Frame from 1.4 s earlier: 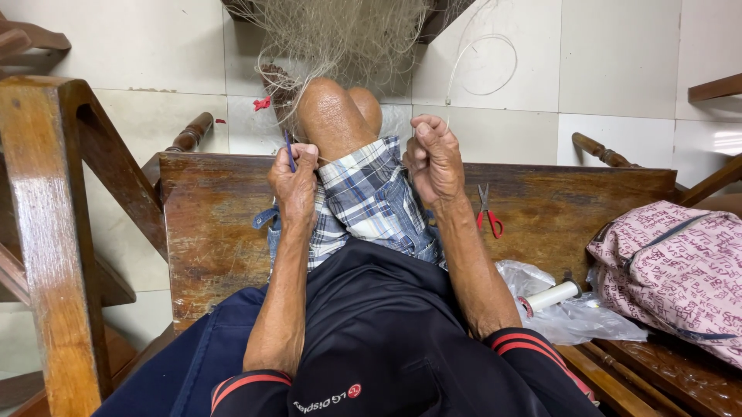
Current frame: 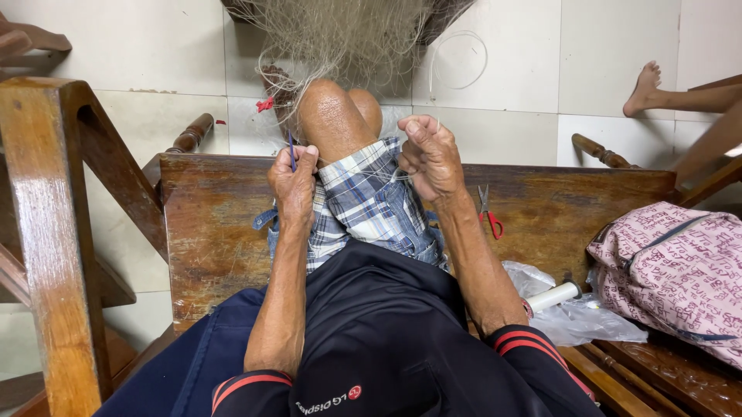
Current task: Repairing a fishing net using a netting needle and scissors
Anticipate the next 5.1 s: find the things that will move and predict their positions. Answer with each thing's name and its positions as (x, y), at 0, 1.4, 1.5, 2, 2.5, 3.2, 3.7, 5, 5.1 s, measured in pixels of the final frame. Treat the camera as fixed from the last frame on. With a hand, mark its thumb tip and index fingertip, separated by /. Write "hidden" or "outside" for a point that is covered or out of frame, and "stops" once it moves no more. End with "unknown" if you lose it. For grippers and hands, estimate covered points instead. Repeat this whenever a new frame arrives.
blue netting needle: (292, 158) (266, 161) (257, 165) (337, 152) (295, 107) (338, 96) (328, 93) (336, 92) (326, 90)
white net edge cord: (434, 119) (434, 127) (433, 127) (423, 127) (428, 128) (424, 134) stops
left hand: (312, 145)/(310, 152) (275, 148)/(287, 158) (265, 153)/(279, 161) (355, 139)/(358, 125) (290, 84)/(337, 94) (326, 62)/(365, 79) (311, 66)/(357, 73) (316, 63)/(366, 67) (302, 63)/(356, 68)
right hand: (407, 123)/(401, 120) (405, 130)/(399, 127) (403, 131)/(397, 127) (398, 133)/(390, 129) (404, 133)/(396, 131) (404, 145)/(390, 138) (403, 150)/(389, 140) (396, 154)/(393, 152) (395, 152)/(393, 150)

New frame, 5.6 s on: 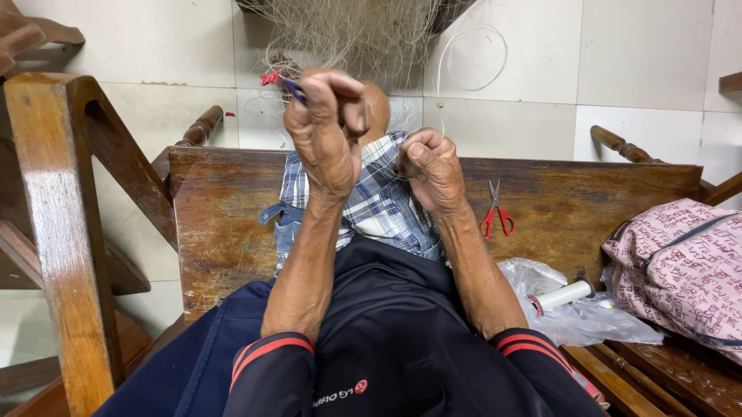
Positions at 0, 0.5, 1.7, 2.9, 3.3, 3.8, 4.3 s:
blue netting needle: (308, 102) (381, 155) (338, 144) (384, 112) (394, 117) (408, 130) (431, 145)
left hand: (317, 86)/(357, 90) (392, 154)/(392, 146) (367, 122)/(368, 123) (384, 101)/(374, 111) (386, 110)/(385, 109) (405, 117)/(396, 114) (424, 140)/(424, 135)

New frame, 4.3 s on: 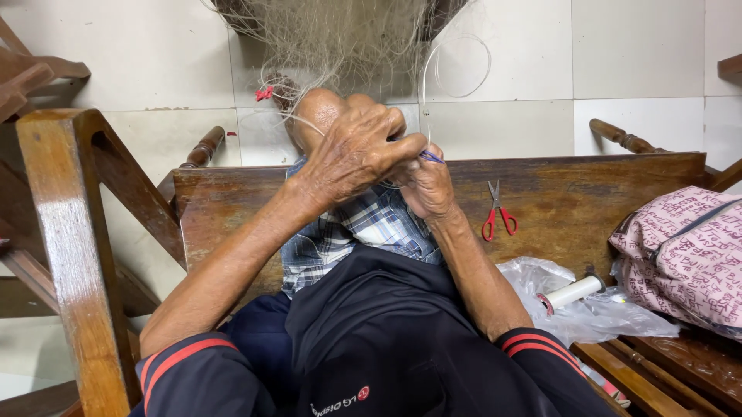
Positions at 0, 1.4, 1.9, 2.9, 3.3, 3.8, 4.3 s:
blue netting needle: (422, 154) (410, 207) (376, 171) (356, 178) (344, 175) (331, 141) hidden
white net edge cord: (428, 137) (432, 140) (429, 141) (384, 163) (374, 168) (369, 142) (386, 113)
left hand: (415, 150)/(415, 144) (422, 217)/(424, 199) (374, 180)/(374, 172) (349, 187)/(343, 172) (348, 177)/(344, 158) (339, 151)/(333, 147) unknown
right hand: (393, 158)/(400, 158) (399, 155)/(396, 158) (395, 157)/(394, 159) (353, 190)/(351, 184) (345, 185)/(343, 181) (337, 163)/(333, 162) (356, 141)/(352, 140)

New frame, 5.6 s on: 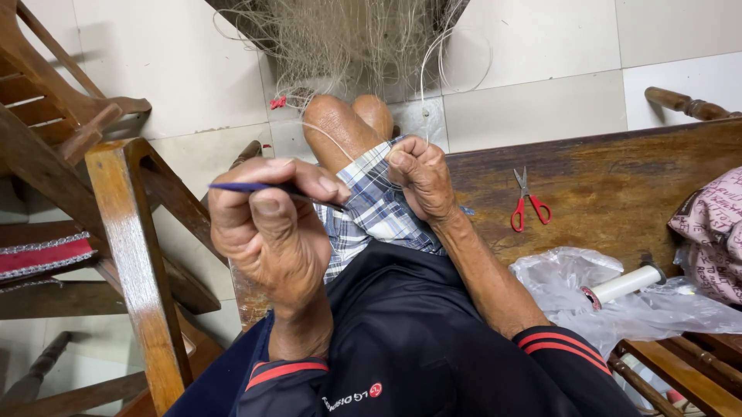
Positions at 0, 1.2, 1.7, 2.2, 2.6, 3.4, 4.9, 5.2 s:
blue netting needle: (278, 191) (335, 210) (353, 193) (367, 118) (386, 87) (376, 53) (440, 186) (423, 189)
left hand: (266, 195)/(281, 169) (332, 216)/(347, 214) (356, 198)/(374, 204) (369, 123)/(380, 140) (389, 92)/(391, 118) (378, 57)/(382, 83) (445, 191)/(441, 178) (428, 195)/(424, 187)

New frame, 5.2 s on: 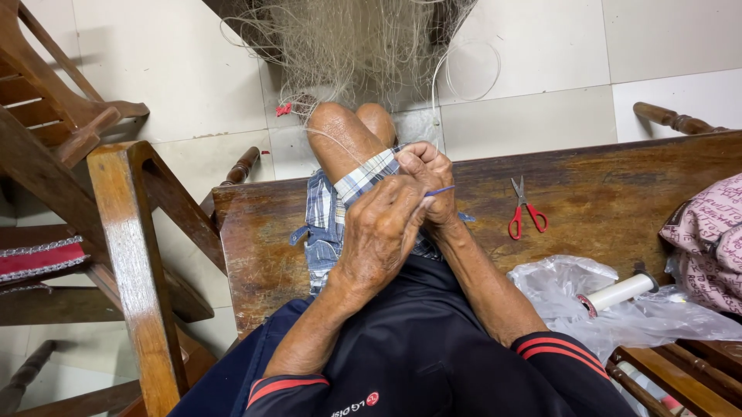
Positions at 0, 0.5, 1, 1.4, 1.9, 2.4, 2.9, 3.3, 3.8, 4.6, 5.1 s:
blue netting needle: (429, 195) (424, 204) (416, 198) (378, 173) (300, 151) (309, 116) (442, 97) (430, 67) (427, 44) (443, 43) (426, 67)
white net edge cord: (436, 145) (434, 142) (433, 136) (444, 133) (446, 133) (452, 134) (485, 135) stops
left hand: (434, 201)/(429, 194) (433, 205)/(434, 198) (418, 200)/(422, 198) (380, 173)/(393, 174) (272, 147)/(288, 136) (309, 119)/(320, 110) (448, 93)/(437, 104) (448, 100)/(433, 109) (455, 94)/(439, 99) (453, 110)/(434, 114) (433, 125)/(417, 129)
right hand: (402, 155)/(399, 155) (406, 151)/(403, 152) (411, 142)/(408, 145) (416, 138)/(415, 140) (416, 138)/(415, 139) (421, 138)/(421, 139) (456, 135)/(455, 143) stops

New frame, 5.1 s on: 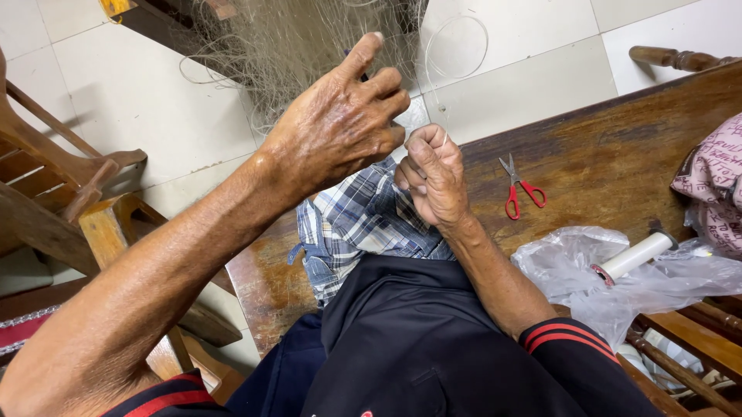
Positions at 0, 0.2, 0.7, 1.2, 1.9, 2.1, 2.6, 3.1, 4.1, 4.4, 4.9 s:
blue netting needle: (365, 76) (360, 79) (410, 150) (414, 163) (429, 248) (433, 265) (399, 279) (399, 257) (416, 291) (415, 297) (378, 242)
white net edge cord: (444, 132) (444, 132) (440, 130) (414, 110) (429, 147) (433, 146) (430, 141) (439, 135) (442, 146) (440, 150) (433, 161)
left hand: (385, 133)/(372, 139) (388, 136)/(379, 142) (408, 138)/(411, 135) (437, 180)/(441, 176) (453, 286)/(462, 282) (455, 304)/(465, 301) (423, 298)/(422, 296) (400, 270)/(417, 253) (415, 298)/(431, 284) (410, 298)/(425, 286) (359, 231)/(371, 225)
right hand: (415, 140)/(417, 147) (414, 141)/(416, 148) (418, 142)/(415, 142) (393, 162)/(398, 148) (407, 165)/(404, 164) (411, 161)/(407, 161) (412, 148)/(408, 153) (419, 148)/(418, 154) (419, 155)/(419, 161) (413, 161)/(413, 167) (421, 179)/(418, 184)

